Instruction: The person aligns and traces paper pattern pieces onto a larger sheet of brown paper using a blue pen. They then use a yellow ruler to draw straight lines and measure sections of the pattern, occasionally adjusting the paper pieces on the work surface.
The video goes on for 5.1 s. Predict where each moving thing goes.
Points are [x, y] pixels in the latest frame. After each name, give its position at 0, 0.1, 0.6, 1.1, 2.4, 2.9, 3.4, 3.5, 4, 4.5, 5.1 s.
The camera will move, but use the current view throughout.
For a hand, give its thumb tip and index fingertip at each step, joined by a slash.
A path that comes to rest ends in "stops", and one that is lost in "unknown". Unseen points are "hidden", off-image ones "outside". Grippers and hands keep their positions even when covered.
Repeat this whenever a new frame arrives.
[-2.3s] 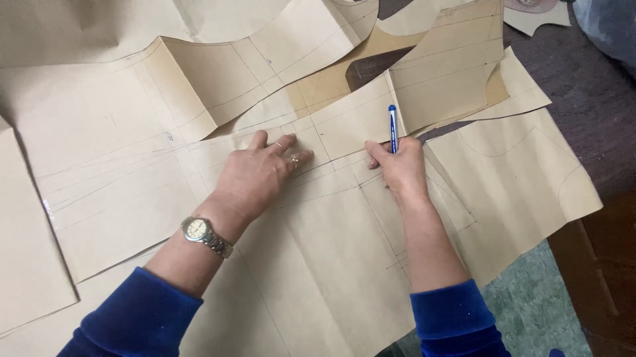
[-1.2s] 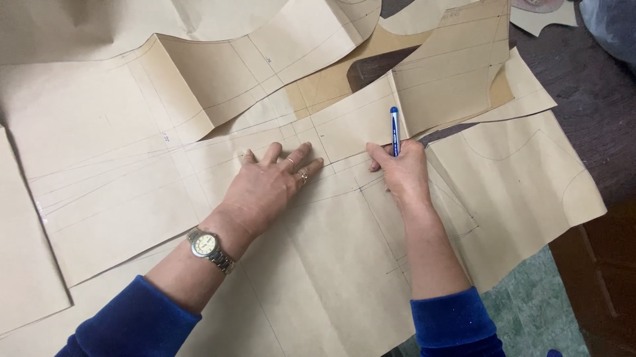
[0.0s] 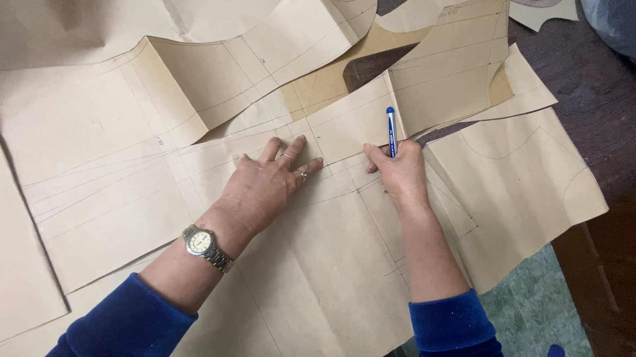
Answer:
blue pen: [392, 131] [392, 132] [394, 133] [491, 179] [345, 157] [349, 158] [419, 156] [416, 150] [410, 151] [417, 150] [336, 148]
right hand: [365, 151]/[367, 169] [364, 152]/[367, 169] [365, 153]/[370, 169] [501, 147]/[438, 157] [332, 151]/[321, 137] [336, 148]/[325, 136] [387, 140]/[416, 141] [382, 137]/[410, 140] [382, 140]/[404, 143] [383, 140]/[409, 138] [324, 139]/[313, 134]

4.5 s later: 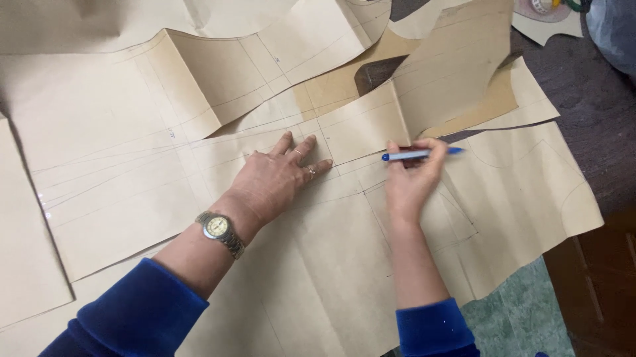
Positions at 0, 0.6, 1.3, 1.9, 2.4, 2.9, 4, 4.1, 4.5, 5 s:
blue pen: [421, 154] [343, 147] [344, 153] [343, 155] [342, 153] stops
left hand: [286, 181]/[325, 168] [288, 183]/[320, 175] [277, 175]/[286, 158] [239, 245]/[253, 217] [137, 262]/[159, 228] [131, 258]/[155, 230] [120, 241]/[143, 215] [121, 241]/[146, 215] [126, 256]/[150, 228] [124, 257]/[149, 229]
right hand: [389, 142]/[415, 142] [331, 138]/[320, 133] [326, 148]/[322, 141] [324, 152]/[321, 144] [324, 148]/[321, 139] stops

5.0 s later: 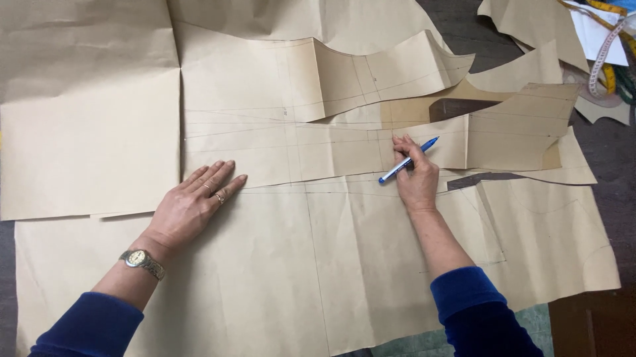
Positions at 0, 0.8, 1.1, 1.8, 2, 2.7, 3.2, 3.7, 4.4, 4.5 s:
blue pen: [408, 160] [409, 156] [409, 155] [424, 156] [424, 157] [413, 119] [404, 152] [406, 172] stops
left hand: [217, 195]/[241, 179] [288, 175]/[309, 155] [337, 168]/[345, 146] [332, 173]/[354, 154] [331, 171]/[355, 157] [346, 178]/[353, 155] [358, 179]/[356, 155] [359, 180]/[357, 155] [355, 185]/[369, 162] [357, 186]/[368, 162]
right hand: [396, 153]/[394, 148] [396, 150]/[395, 145] [395, 149]/[394, 145] [419, 139]/[410, 138] [420, 140]/[412, 140] [389, 125]/[394, 115] [388, 145]/[377, 141] [392, 164]/[379, 162] stops

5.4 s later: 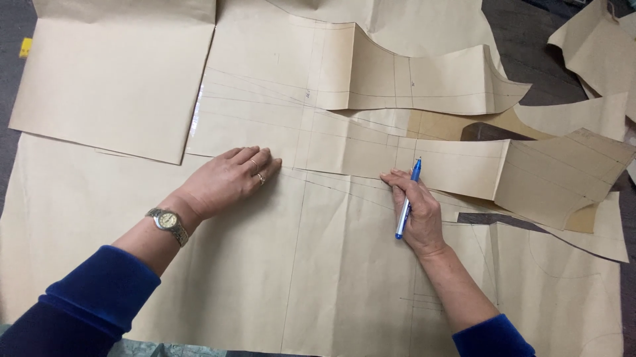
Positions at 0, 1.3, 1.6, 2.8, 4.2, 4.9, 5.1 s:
blue pen: [408, 197] [409, 199] [410, 199] [412, 203] [394, 205] [395, 207] [414, 208]
left hand: [256, 175]/[270, 166] [259, 174]/[278, 165] [260, 175]/[278, 165] [279, 163]/[333, 161] [280, 160]/[349, 177] [278, 162]/[348, 182] [286, 156]/[351, 180]

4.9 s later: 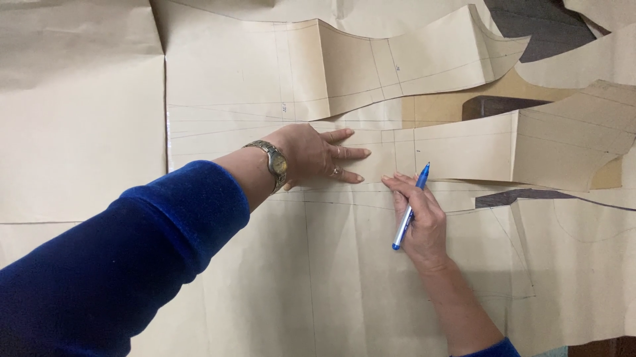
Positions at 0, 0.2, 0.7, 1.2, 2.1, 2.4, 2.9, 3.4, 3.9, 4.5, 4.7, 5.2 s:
blue pen: [411, 206] [433, 205] [411, 222] [426, 208] [442, 113] [435, 120] [432, 121] [432, 120] [438, 113] [353, 218] [331, 214] [324, 210]
left hand: [276, 183]/[355, 186] [284, 175]/[357, 184] [297, 166]/[363, 183] [300, 173]/[367, 181] [297, 175]/[371, 178] [326, 155]/[370, 181] [302, 162]/[365, 184] [298, 163]/[364, 183] [297, 164]/[365, 182] [301, 163]/[365, 184] [301, 163]/[363, 185] [304, 167]/[365, 187]
right hand: [397, 191]/[389, 185] [418, 189]/[409, 180] [393, 203]/[385, 198] [414, 197]/[406, 182] [414, 139]/[426, 118] [409, 137]/[418, 124] [412, 134]/[413, 122] [414, 132]/[415, 122] [416, 127]/[417, 113] [336, 213]/[330, 203] [316, 210]/[309, 200] [308, 204]/[304, 197]

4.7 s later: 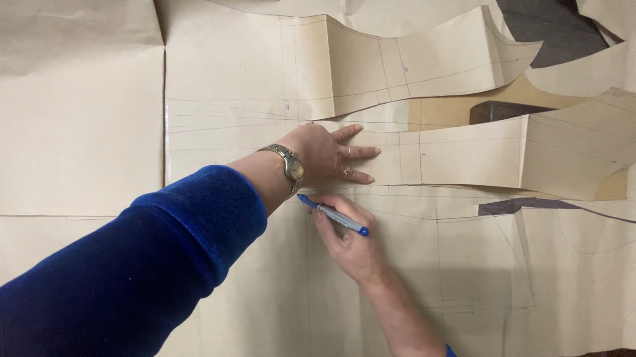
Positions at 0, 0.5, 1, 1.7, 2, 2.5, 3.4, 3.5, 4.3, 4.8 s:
blue pen: [334, 214] [327, 210] [327, 210] [351, 203] [394, 198] [421, 198] [425, 200] [419, 199] [409, 200] [382, 200]
left hand: [305, 161]/[367, 185] [308, 165]/[369, 187] [306, 166]/[367, 188] [307, 164]/[363, 184] [303, 163]/[363, 185] [297, 173]/[371, 184] stops
right hand: [319, 210]/[312, 199] [310, 204]/[307, 195] [311, 205]/[307, 194] [336, 200]/[331, 192] [375, 197]/[371, 188] [400, 195]/[397, 187] [401, 194]/[400, 186] [397, 195]/[394, 187] [387, 195]/[385, 188] [361, 197]/[358, 190]

